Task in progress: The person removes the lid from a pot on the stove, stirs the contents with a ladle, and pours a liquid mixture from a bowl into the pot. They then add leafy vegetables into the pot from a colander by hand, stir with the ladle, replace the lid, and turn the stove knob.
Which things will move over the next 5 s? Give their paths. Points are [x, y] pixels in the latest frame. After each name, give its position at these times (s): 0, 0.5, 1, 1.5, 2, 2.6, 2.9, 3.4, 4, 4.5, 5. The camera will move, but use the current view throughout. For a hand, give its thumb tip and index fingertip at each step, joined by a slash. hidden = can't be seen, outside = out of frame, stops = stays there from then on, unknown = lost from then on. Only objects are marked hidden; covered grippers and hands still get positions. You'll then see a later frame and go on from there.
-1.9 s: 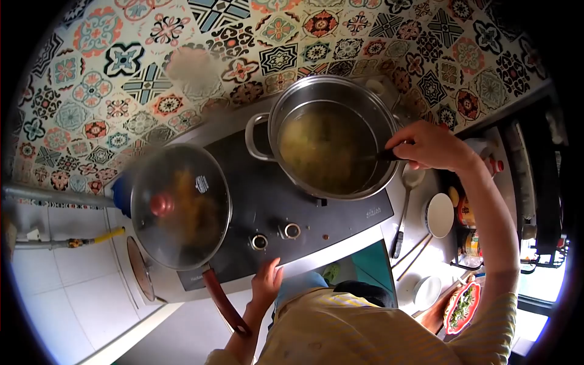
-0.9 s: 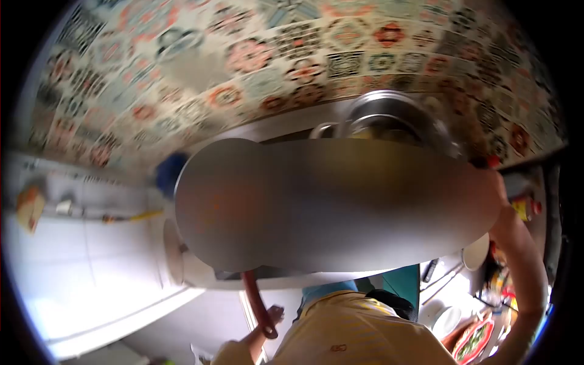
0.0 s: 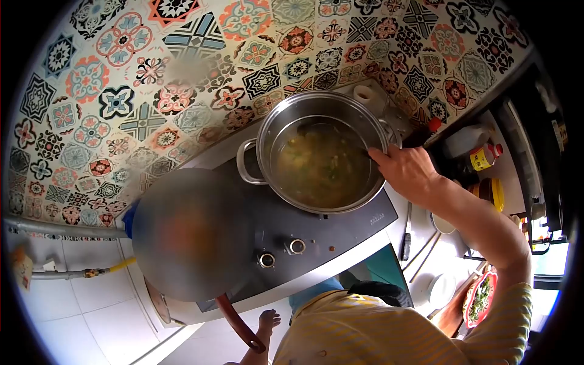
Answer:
metal ladle with black handle: [361, 146] [333, 173] [349, 143] [390, 166] [363, 188] [361, 149] [377, 163] [353, 150] [333, 160] [360, 176] [385, 158]
right hand: [384, 168]/[378, 155] [368, 166]/[362, 166] [406, 167]/[394, 158] [443, 192]/[434, 178] [414, 202]/[396, 192] [389, 176]/[372, 153] [396, 154]/[393, 154] [380, 164]/[376, 150] [372, 157]/[367, 155] [385, 156]/[380, 164] [390, 162]/[387, 156]

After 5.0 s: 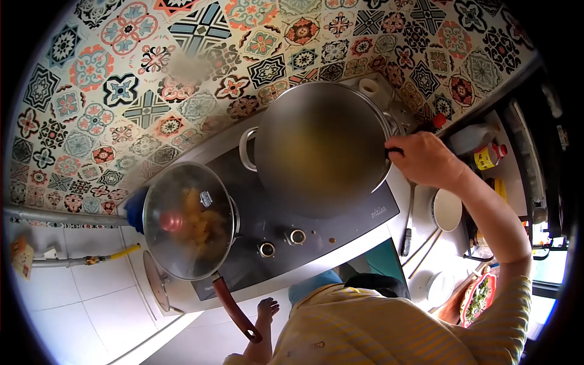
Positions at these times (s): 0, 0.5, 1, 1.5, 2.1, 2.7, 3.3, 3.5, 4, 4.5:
metal ladle with black handle: [388, 151] [390, 172] [393, 188] [375, 167] [379, 134] [472, 283] [453, 317] [455, 320] [449, 311] [449, 311]
left hand: [270, 298]/[272, 299] [268, 300]/[270, 300] [266, 295]/[269, 296] [266, 301]/[268, 301] [261, 299]/[262, 300] [277, 306]/[276, 305] [293, 302]/[290, 300] [294, 304]/[291, 302] [341, 316]/[336, 307] [462, 340]/[495, 318]
right hand: [393, 154]/[390, 148] [385, 160]/[375, 159] [403, 210]/[404, 187] [401, 232]/[405, 211] [403, 235]/[415, 211] [464, 327]/[465, 316] [442, 336]/[449, 330] [445, 336]/[453, 331] [461, 320]/[462, 317] [471, 338]/[483, 321]

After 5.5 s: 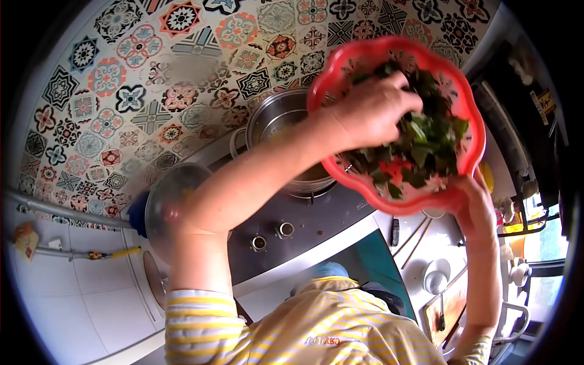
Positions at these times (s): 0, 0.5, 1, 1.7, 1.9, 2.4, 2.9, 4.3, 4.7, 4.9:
red scalloped plastic colander: [397, 125] [361, 97] [361, 97] [355, 90] [359, 89] [390, 82] [394, 82] [379, 84] [346, 93] [353, 89]
chopped leafy greens: [409, 130] [373, 102] [366, 100] [348, 91] [343, 87] [387, 84] [390, 81] [377, 85] [349, 98] [347, 102]
left hand: [396, 128]/[415, 117] [343, 95]/[365, 80] [335, 89]/[351, 71] [311, 80]/[319, 61] [306, 75]/[313, 57] [273, 93]/[278, 77] [305, 126]/[306, 117] [308, 73]/[308, 52] [356, 130]/[384, 89] [328, 135]/[355, 94]
right hand: [455, 181]/[452, 152] [417, 131]/[412, 112] [406, 127]/[408, 109] [397, 115]/[397, 102] [400, 113]/[402, 104] [434, 115]/[433, 103] [447, 119]/[444, 104] [424, 125]/[429, 104] [390, 129]/[399, 101] [393, 128]/[402, 100]

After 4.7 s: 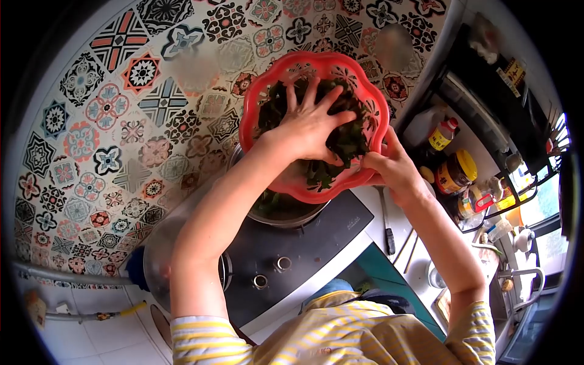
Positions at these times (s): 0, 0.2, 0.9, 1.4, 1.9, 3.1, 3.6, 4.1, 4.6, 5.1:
red scalloped plastic colander: [315, 126] [321, 120] [303, 105] [293, 107] [294, 108] [292, 110] [293, 105] [296, 90] [293, 83] [291, 82]
chopped leafy greens: [319, 130] [318, 133] [309, 132] [297, 154] [288, 161] [270, 177] [277, 169] [286, 168] [286, 190] [286, 190]
left hand: [331, 162]/[352, 115] [305, 172]/[324, 126] [282, 150]/[290, 128] [280, 186]/[283, 164] [282, 123]/[282, 107] [258, 108]/[264, 83] [270, 129]/[277, 109] [281, 131]/[286, 111] [279, 124]/[291, 104] [293, 125]/[292, 107]
right hand: [364, 157]/[368, 125] [367, 155]/[371, 122] [352, 138]/[358, 99] [350, 132]/[359, 95] [345, 138]/[351, 101] [351, 136]/[350, 103] [350, 141]/[351, 103] [350, 134]/[358, 94] [348, 128]/[359, 88] [347, 123]/[357, 85]

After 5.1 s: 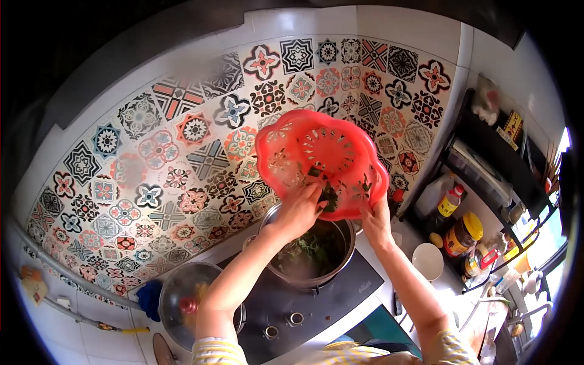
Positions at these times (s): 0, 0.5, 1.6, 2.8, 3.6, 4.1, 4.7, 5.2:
red scalloped plastic colander: [321, 164] [314, 163] [312, 168] [301, 166] [307, 166] [313, 163] stops
left hand: [319, 200]/[320, 184] [325, 204]/[321, 187] [291, 198]/[297, 180] [313, 197]/[322, 181] [306, 230]/[314, 219] [309, 230]/[312, 224] [325, 191]/[324, 172] [315, 238]/[327, 228]
right hand: [363, 200]/[373, 169] [359, 196]/[366, 170] [367, 200]/[375, 167] [356, 199]/[362, 171] [356, 194]/[362, 172] [358, 196]/[364, 175] [358, 204]/[366, 182] [360, 197]/[362, 185]

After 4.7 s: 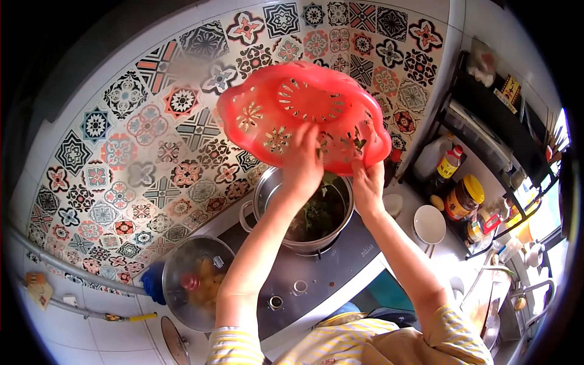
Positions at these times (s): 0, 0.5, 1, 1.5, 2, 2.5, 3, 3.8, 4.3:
red scalloped plastic colander: [303, 118] [304, 122] [293, 125] [287, 127] [301, 135] [296, 127] [304, 134] [339, 107] [518, 255]
left hand: [318, 147]/[316, 127] [312, 197]/[324, 187] [313, 172]/[324, 154] [325, 151]/[325, 142] [304, 213]/[303, 209] [337, 120]/[328, 106] [334, 145]/[334, 142] [326, 206]/[333, 199] [289, 194]/[294, 182]
right hand: [354, 159]/[360, 136] [355, 152]/[357, 139] [340, 159]/[342, 140] [331, 173]/[325, 152] [347, 158]/[350, 133] [343, 161]/[348, 136] [354, 158]/[361, 132] [393, 155]/[401, 133] [511, 288]/[518, 281]

